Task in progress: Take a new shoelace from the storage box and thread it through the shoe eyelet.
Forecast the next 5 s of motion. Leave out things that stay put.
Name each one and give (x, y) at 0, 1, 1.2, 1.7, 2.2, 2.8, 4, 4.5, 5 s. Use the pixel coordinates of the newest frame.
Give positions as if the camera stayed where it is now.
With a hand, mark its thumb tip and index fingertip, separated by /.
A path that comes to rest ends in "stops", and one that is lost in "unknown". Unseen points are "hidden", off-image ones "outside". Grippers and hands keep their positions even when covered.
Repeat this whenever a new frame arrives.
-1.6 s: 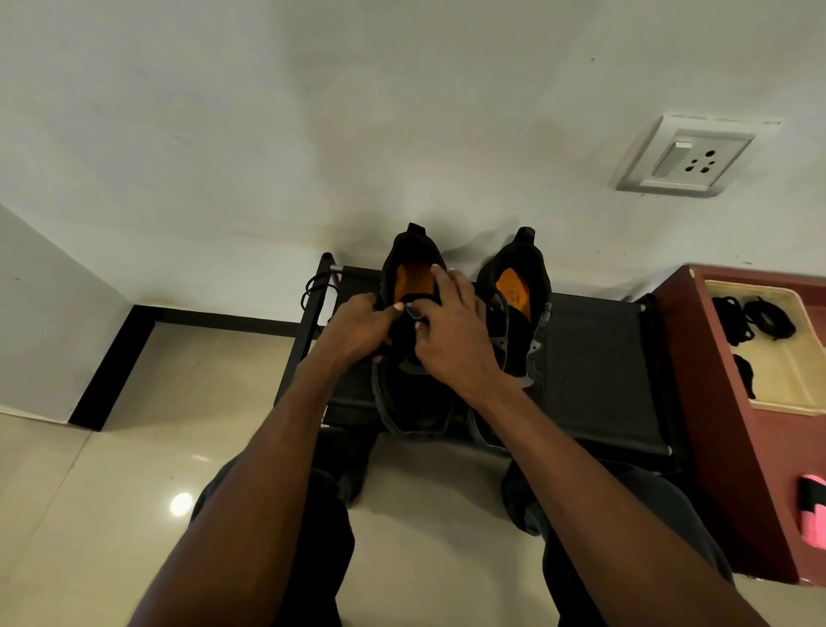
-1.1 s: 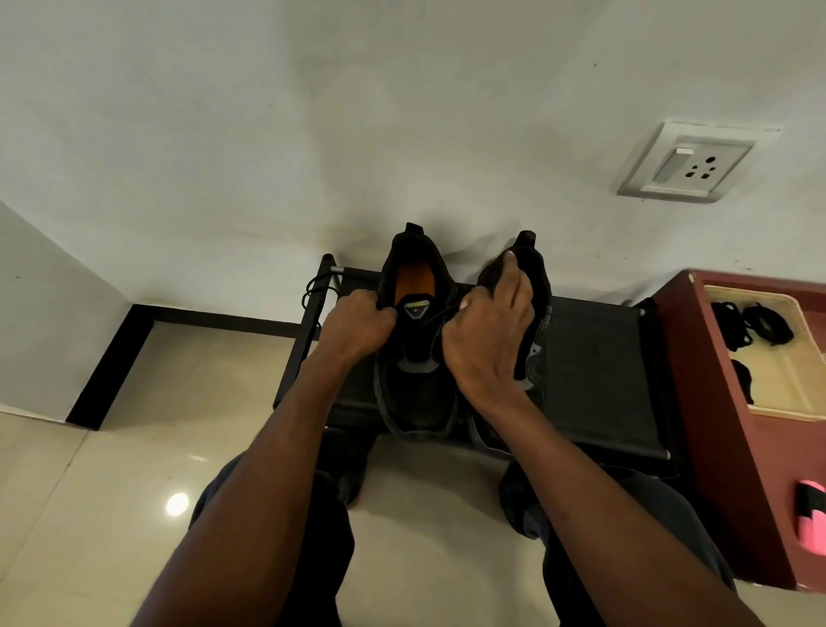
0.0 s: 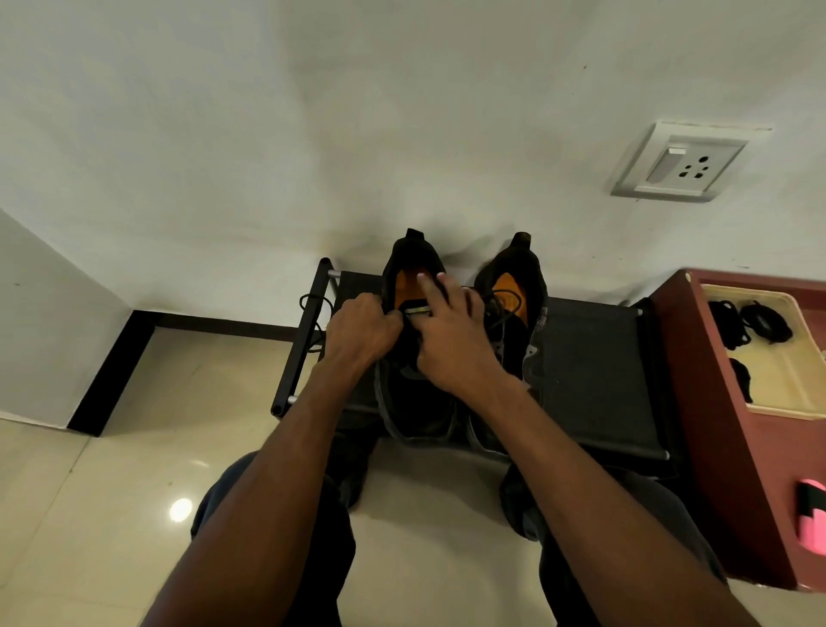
black shoelace: (413, 339) (432, 338) (512, 333) (428, 341) (410, 345) (409, 349) (455, 337) (475, 325) (500, 305)
left hand: (393, 311)/(384, 326) (389, 311)/(380, 323) (392, 312)/(384, 326) (389, 329)/(389, 326) (399, 320)/(389, 331) stops
right hand: (422, 344)/(409, 320) (460, 289)/(448, 286) (588, 218)/(634, 189) (456, 326)/(472, 270) (418, 361)/(412, 347) (414, 361)/(411, 353) (486, 291)/(476, 254) (537, 251)/(524, 245) (421, 353)/(413, 340)

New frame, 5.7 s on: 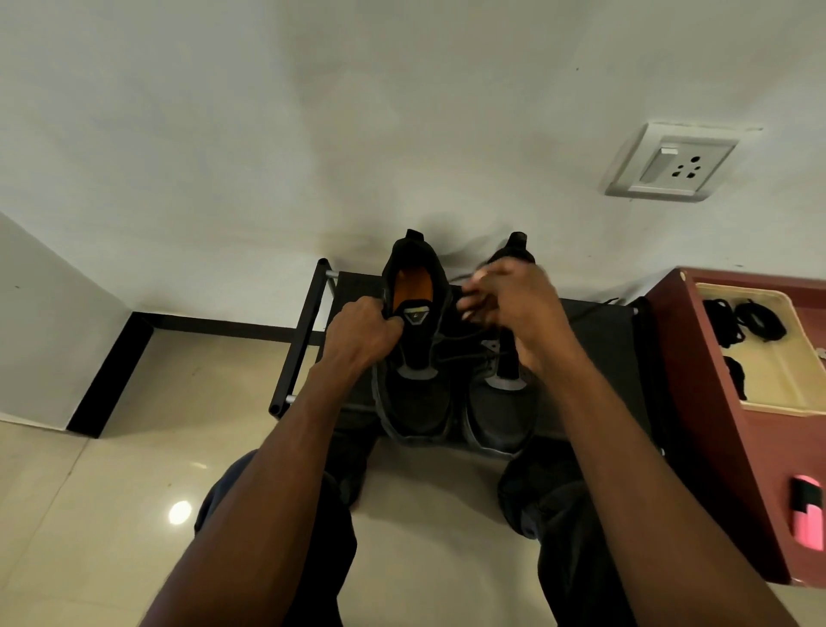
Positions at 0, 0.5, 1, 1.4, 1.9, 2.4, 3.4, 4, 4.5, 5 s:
black shoelace: (454, 323) (440, 343) (426, 370) (418, 366) (432, 363) (413, 357) (306, 290) (418, 363) (341, 248) (422, 358)
left hand: (396, 317)/(388, 330) (396, 317)/(385, 330) (406, 307)/(374, 284) (403, 315)/(394, 300) (406, 317)/(399, 289) (408, 318)/(404, 292) (243, 263)/(245, 267) (431, 365)/(427, 347) (320, 243)/(318, 249) (432, 363)/(427, 345)
right hand: (472, 281)/(464, 282) (444, 349)/(447, 354) (484, 317)/(497, 308) (436, 343)/(451, 347) (452, 346)/(463, 357) (441, 355)/(451, 382) (453, 323)/(466, 334) (440, 319)/(453, 332) stops

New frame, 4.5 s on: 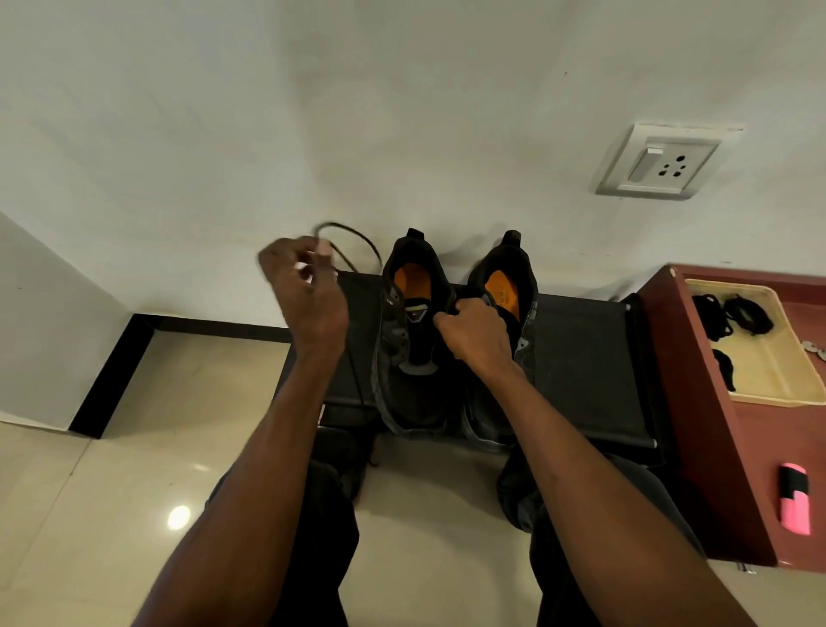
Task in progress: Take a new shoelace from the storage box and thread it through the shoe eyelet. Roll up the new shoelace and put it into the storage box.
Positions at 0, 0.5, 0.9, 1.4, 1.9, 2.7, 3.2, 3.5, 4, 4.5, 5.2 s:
black shoelace: (338, 246) (418, 354) (394, 305) (372, 281) (412, 324) (482, 416) (497, 415) (464, 466) (480, 450) (491, 434) (464, 462)
left hand: (318, 241)/(316, 246) (428, 358)/(424, 341) (407, 303)/(396, 311) (353, 260)/(364, 267) (396, 305)/(405, 323) (432, 411)/(439, 435) (451, 414)/(453, 440) (465, 419)/(461, 450) (460, 417)/(464, 442) (448, 413)/(452, 439) (458, 415)/(471, 443)
right hand: (437, 315)/(451, 331) (437, 315)/(451, 330) (438, 314)/(454, 328) (443, 316)/(446, 327) (457, 307)/(462, 313) (552, 432)/(549, 422) (563, 417)/(543, 423) (462, 446)/(448, 407) (515, 422)/(507, 366) (586, 409)/(584, 374) (475, 415)/(462, 422)

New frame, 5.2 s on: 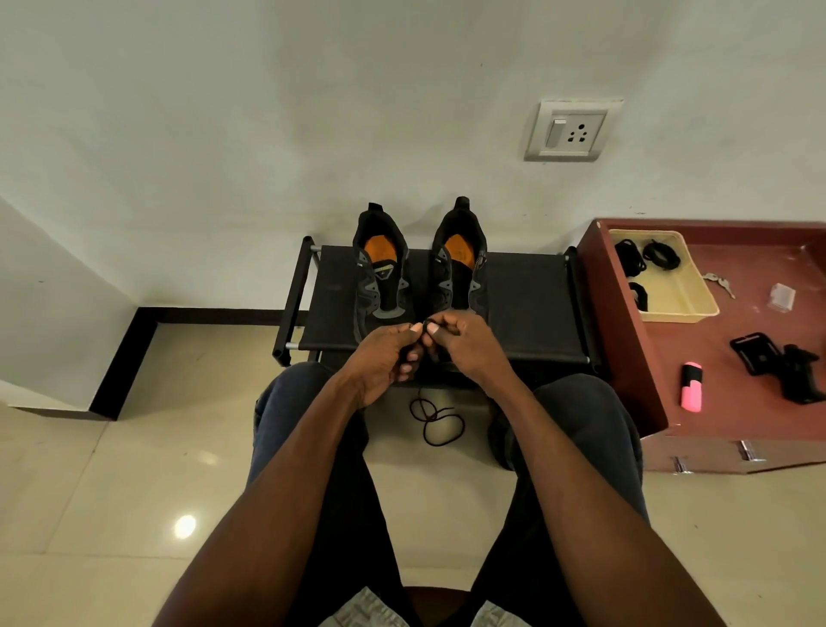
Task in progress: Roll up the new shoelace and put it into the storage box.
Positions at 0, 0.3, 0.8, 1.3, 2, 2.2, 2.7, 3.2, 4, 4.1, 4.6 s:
black shoelace: (426, 362) (432, 355) (417, 351) (445, 338) (439, 337) (449, 335) (431, 333) (454, 341) (444, 345) (433, 331) (446, 347)
left hand: (419, 327)/(429, 345) (424, 333)/(434, 350) (401, 301)/(415, 305) (437, 330)/(443, 353) (426, 304)/(443, 334) (442, 310)/(459, 354) (421, 285)/(447, 311) (447, 291)/(475, 336) (434, 289)/(465, 341) (414, 279)/(451, 317) (441, 306)/(460, 363)
right hand: (433, 328)/(424, 335) (437, 320)/(429, 332) (415, 364)/(415, 381) (460, 307)/(452, 318) (460, 305)/(452, 316) (467, 308)/(458, 317) (437, 360)/(439, 374) (467, 335)/(458, 341) (464, 337)/(455, 344) (449, 362)/(441, 370) (478, 298)/(470, 307)

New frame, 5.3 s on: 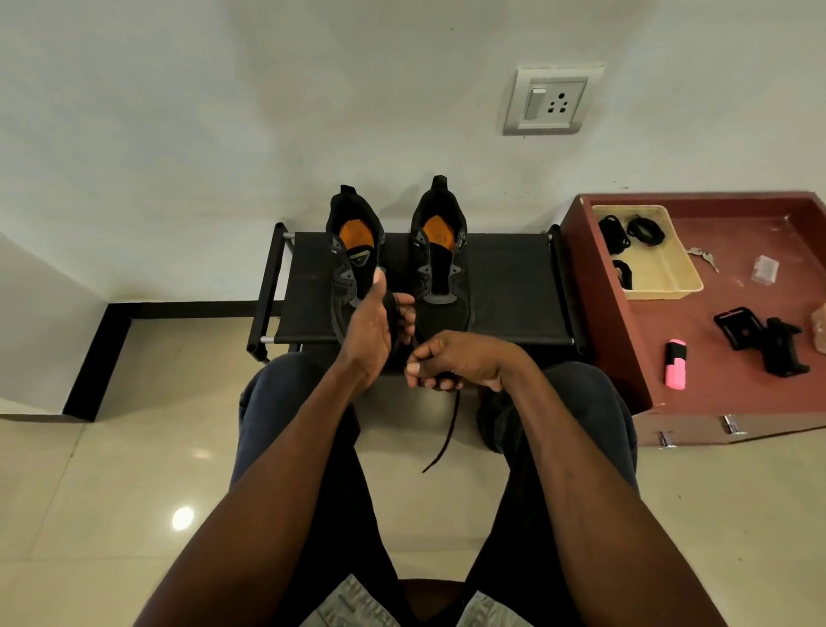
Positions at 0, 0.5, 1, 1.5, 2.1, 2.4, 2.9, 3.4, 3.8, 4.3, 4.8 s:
black shoelace: (394, 326) (419, 339) (405, 327) (400, 360) (389, 347) (389, 341) (386, 337) (387, 336) (401, 337) (410, 335) (421, 338)
left hand: (376, 275)/(414, 303) (405, 281)/(442, 338) (399, 279)/(429, 322) (428, 353)/(436, 362) (419, 314)/(419, 347) (417, 296)/(408, 343) (402, 309)/(403, 337) (404, 304)/(407, 329) (408, 299)/(405, 330) (406, 313)/(407, 322) (418, 323)/(416, 324)
right hand: (407, 368)/(410, 383) (444, 312)/(436, 327) (420, 334)/(417, 350) (416, 336)/(420, 337) (415, 332)/(415, 328) (408, 323)/(408, 324) (405, 325)/(409, 323) (407, 326)/(410, 326) (404, 326)/(406, 327) (424, 315)/(424, 318) (429, 323)/(438, 323)

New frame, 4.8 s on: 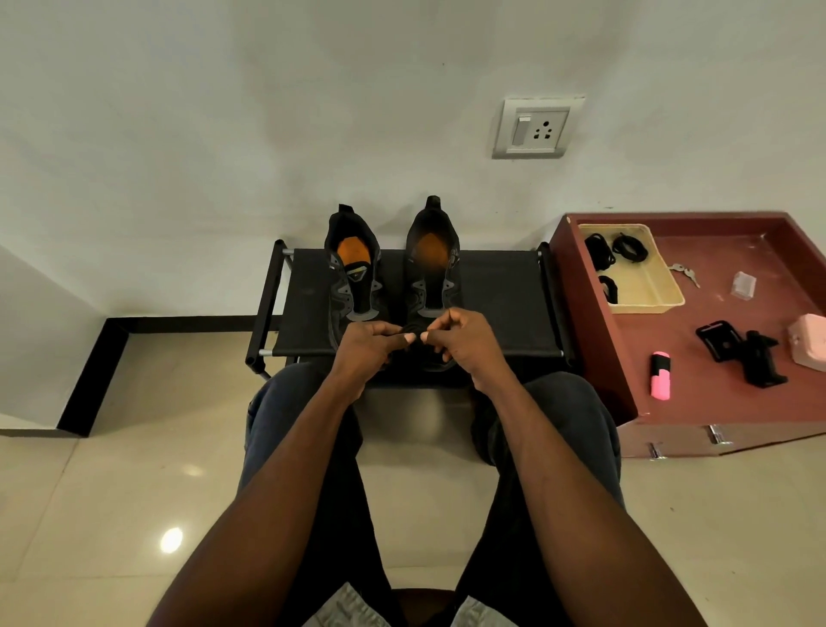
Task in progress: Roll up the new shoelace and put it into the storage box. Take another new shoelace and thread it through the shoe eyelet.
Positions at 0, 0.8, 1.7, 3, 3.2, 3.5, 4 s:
black shoelace: (416, 349) (657, 279) hidden (641, 284) stops
black shoelace: (608, 288) (608, 288) (608, 288) (425, 352) (412, 370) (434, 397) (411, 367)
left hand: (412, 335)/(411, 337) (562, 268)/(562, 277) (583, 279)/(585, 281) (419, 342)/(417, 346) (424, 361)/(423, 361) (424, 354)/(431, 339) (414, 346)/(415, 359)
right hand: (423, 336)/(432, 336) (661, 286)/(678, 288) (632, 278)/(635, 284) (434, 331)/(431, 339) (435, 331)/(431, 334) (425, 350)/(431, 352) (442, 327)/(438, 334)

